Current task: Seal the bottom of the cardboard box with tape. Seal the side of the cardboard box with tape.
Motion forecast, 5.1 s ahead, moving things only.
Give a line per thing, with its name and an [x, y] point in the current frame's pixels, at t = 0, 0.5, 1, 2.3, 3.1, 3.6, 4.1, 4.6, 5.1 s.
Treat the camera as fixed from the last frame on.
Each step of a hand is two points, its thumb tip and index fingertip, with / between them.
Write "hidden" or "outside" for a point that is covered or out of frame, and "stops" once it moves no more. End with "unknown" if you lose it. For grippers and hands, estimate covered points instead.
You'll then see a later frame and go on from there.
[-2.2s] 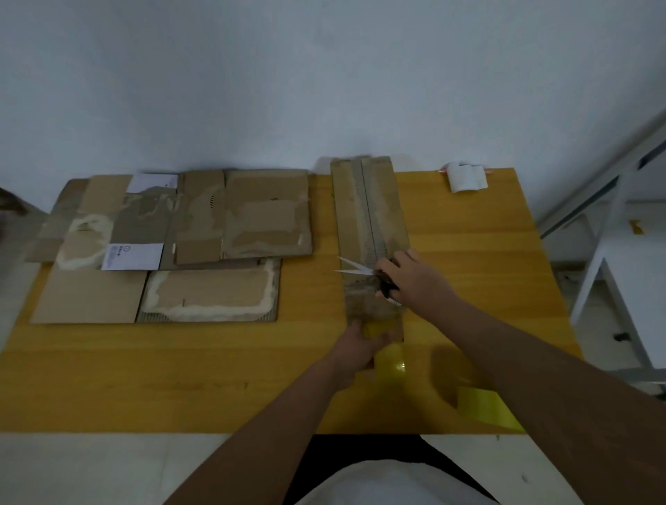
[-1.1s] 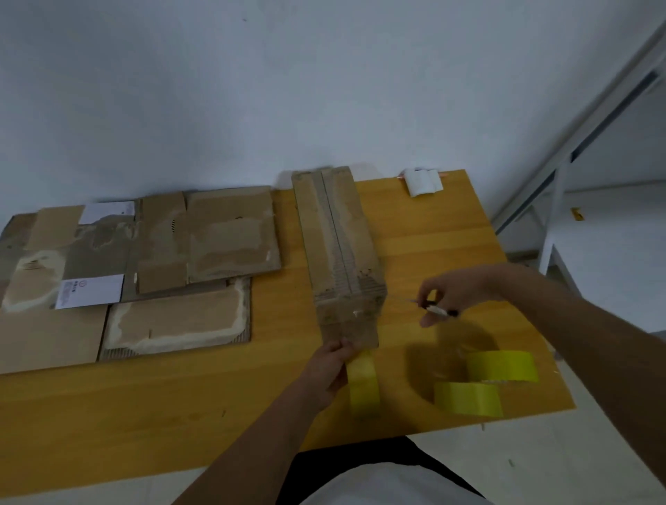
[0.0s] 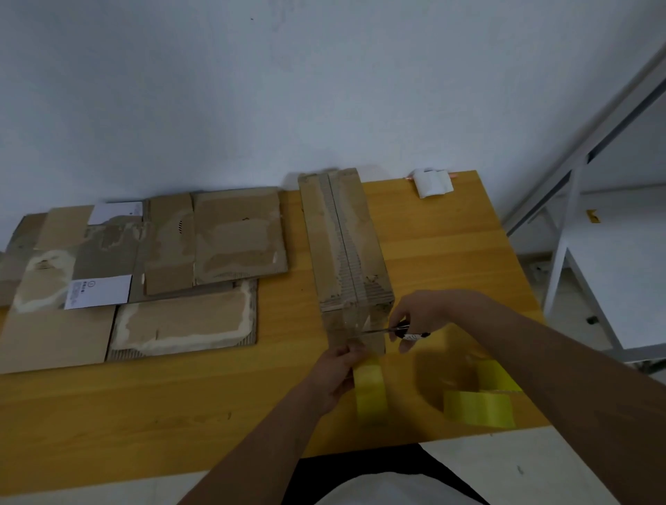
black-handled scissors: [394, 330] [391, 329] [385, 336] [430, 314] [427, 308] stops
yellow tape roll: [370, 392] [365, 393] [309, 380] [293, 378] [293, 378] [293, 378] [293, 378] [293, 378] [280, 377]
left hand: [369, 352]/[369, 354] [363, 349]/[365, 352] [274, 364]/[278, 362] [360, 287]/[364, 263] [359, 288]/[365, 263] [355, 287]/[364, 262] [355, 286]/[363, 263] [315, 263]/[324, 252] [256, 375]/[264, 384]
right hand: [395, 350]/[391, 340] [401, 346]/[397, 334] [395, 347]/[394, 347] [415, 331]/[435, 319] [437, 315]/[429, 306] [361, 321]/[346, 319] [364, 329]/[349, 329] [341, 341]/[333, 346] [263, 368]/[281, 376]

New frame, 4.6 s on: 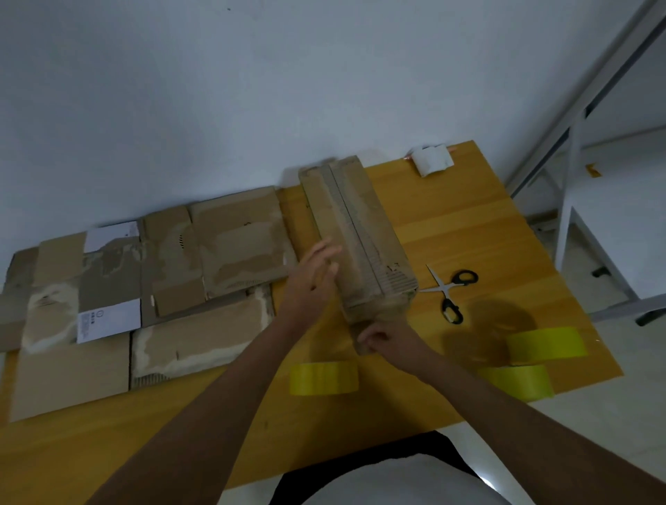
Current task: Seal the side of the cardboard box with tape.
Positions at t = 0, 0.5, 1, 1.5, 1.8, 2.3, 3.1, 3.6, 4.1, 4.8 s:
long cardboard box: [358, 242] [358, 242] [358, 242] [358, 242] [358, 242] [358, 242] [363, 248] [366, 246] [367, 239] [374, 236]
yellow tape roll: [324, 378] [311, 380] [327, 356] [380, 335] [446, 291] [445, 281] [423, 328] [405, 337] stops
left hand: [333, 262]/[340, 249] [286, 382]/[295, 389] [313, 369]/[316, 369] [303, 319]/[308, 326] [320, 306]/[325, 310] [339, 314]/[342, 315] [312, 290]/[306, 294] [292, 272]/[274, 272] [361, 317]/[352, 294] [364, 314]/[354, 293]
right hand: [369, 336]/[361, 342] [296, 376]/[314, 380] [317, 346]/[323, 334] [369, 327]/[371, 328] [416, 287]/[430, 261] [416, 273]/[433, 261] [385, 301]/[422, 312] [372, 302]/[405, 315] [382, 291]/[398, 322] [446, 299]/[450, 288]

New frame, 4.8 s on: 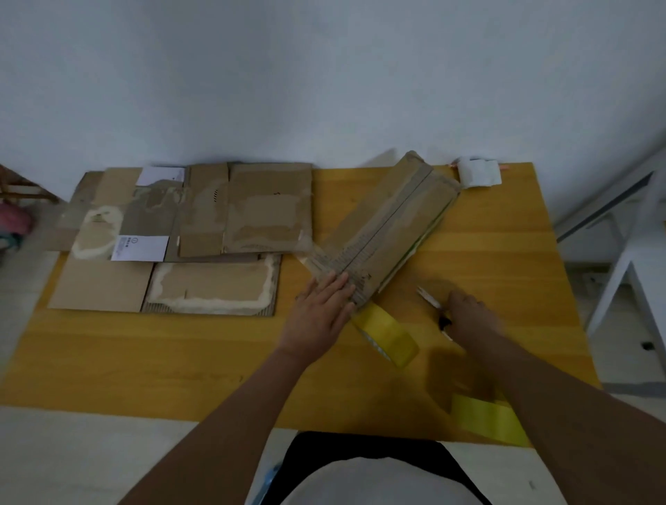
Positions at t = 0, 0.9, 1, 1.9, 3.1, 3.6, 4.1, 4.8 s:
black-handled scissors: [441, 310] [358, 279] [356, 275] [353, 277] [421, 274] [401, 315] [396, 311] [384, 320]
yellow tape roll: [386, 335] [386, 335] [386, 335] [399, 361] [400, 366] [400, 366] [396, 366] [335, 364]
left hand: [350, 303]/[351, 282] [333, 298]/[349, 282] [317, 298]/[336, 287] [381, 326]/[376, 330] [381, 339]/[381, 340] [383, 337]/[383, 339] [379, 338]/[380, 339] [302, 350]/[304, 352]
right hand: [446, 316]/[453, 307] [373, 293]/[360, 268] [371, 289]/[359, 264] [369, 288]/[354, 266] [428, 294]/[426, 285] [410, 330]/[405, 317] [410, 323]/[401, 312] [399, 326]/[394, 317]

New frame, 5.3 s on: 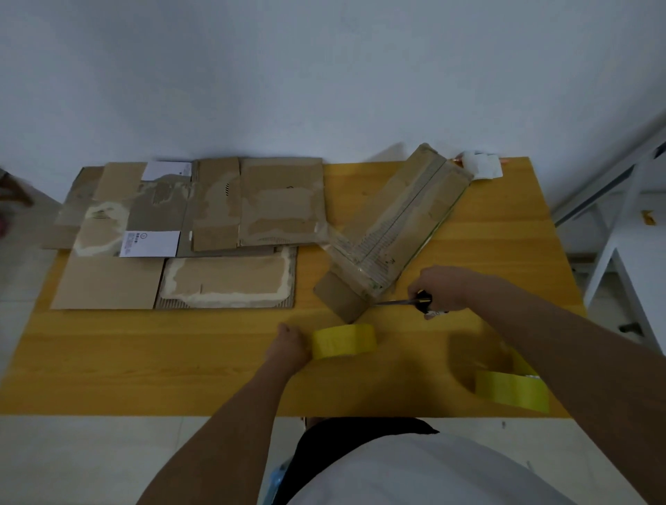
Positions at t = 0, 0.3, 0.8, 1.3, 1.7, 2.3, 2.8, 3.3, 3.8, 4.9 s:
black-handled scissors: [412, 302] [413, 303] [457, 310] [448, 307] [437, 302] stops
left hand: [301, 347]/[295, 340] [294, 294]/[295, 284] [369, 247]/[386, 235] [372, 244]/[391, 233] [377, 241]/[390, 229] [373, 240]/[389, 230] [376, 271]/[387, 234] [400, 281]/[383, 244] [393, 283]/[393, 233] [395, 280]/[394, 232]
right hand: [424, 314]/[419, 306] [427, 315]/[419, 307] [472, 322]/[460, 315] [442, 324]/[448, 298] [416, 214]/[414, 220] [418, 272]/[402, 286] [413, 289]/[413, 296] [419, 286]/[415, 291] [412, 277]/[407, 283] [395, 287]/[395, 273]

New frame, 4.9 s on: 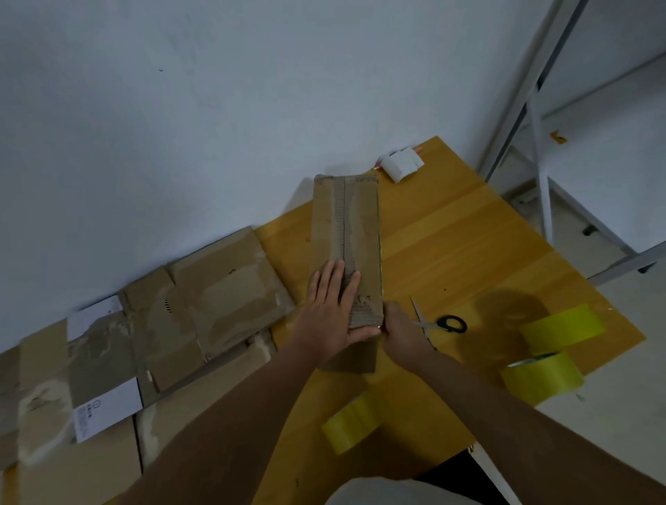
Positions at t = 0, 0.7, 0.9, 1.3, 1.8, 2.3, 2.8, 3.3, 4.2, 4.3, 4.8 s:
long cardboard box: [347, 262] [346, 265] [345, 267] [343, 266] [341, 263] [340, 262] [342, 262] [342, 263] [361, 255] [371, 247] [337, 211]
left hand: [379, 326]/[354, 274] [372, 306]/[357, 270] [332, 266]/[336, 259] [278, 317]/[297, 323] [297, 316]/[299, 321] [297, 312]/[305, 312] [311, 302]/[312, 295] [310, 305]/[307, 291] [348, 305]/[326, 290] [353, 306]/[323, 284] [246, 211]/[201, 185]
right hand: [382, 327]/[376, 312] [401, 311]/[399, 308] [341, 326]/[342, 300] [325, 324]/[342, 307] [317, 322]/[344, 308] [318, 321]/[345, 307] [317, 319]/[343, 309] [354, 339]/[345, 312] [387, 204]/[404, 178] [394, 189]/[414, 168] [437, 201]/[432, 211]

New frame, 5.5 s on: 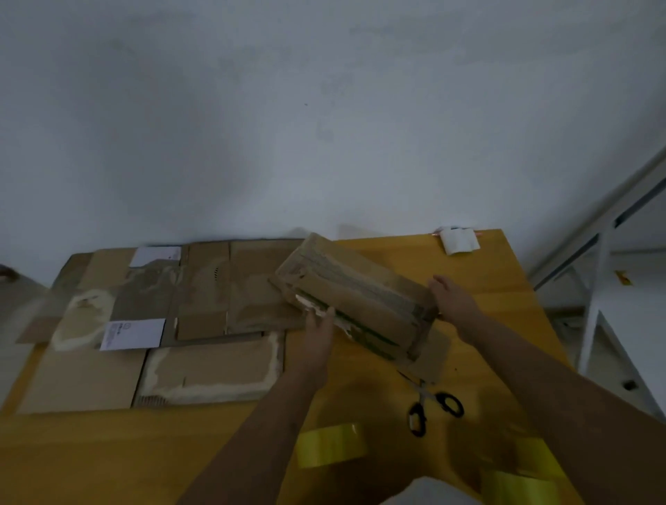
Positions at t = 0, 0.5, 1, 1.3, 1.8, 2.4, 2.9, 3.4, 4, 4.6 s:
long cardboard box: [357, 302] [364, 291] [350, 311] [350, 311] [350, 311] [350, 311] [350, 311] [350, 311] [350, 314] [369, 317]
yellow tape roll: [331, 445] [331, 445] [331, 445] [331, 445] [318, 455] [320, 406] [423, 385] [421, 377] [418, 382] [418, 415]
left hand: [332, 308]/[311, 309] [348, 297]/[335, 267] [317, 319]/[311, 290] [272, 390]/[279, 387] [308, 441]/[320, 459] [292, 394]/[293, 397] [294, 367]/[299, 371] [291, 377]/[295, 377] [316, 360]/[304, 368] [318, 354]/[306, 353]
right hand: [429, 278]/[433, 275] [397, 333]/[400, 316] [386, 344]/[391, 324] [326, 391]/[317, 391] [299, 445]/[322, 451] [308, 397]/[324, 409] [382, 364]/[418, 366] [381, 357]/[420, 365] [379, 357]/[417, 370] [382, 378]/[420, 386]

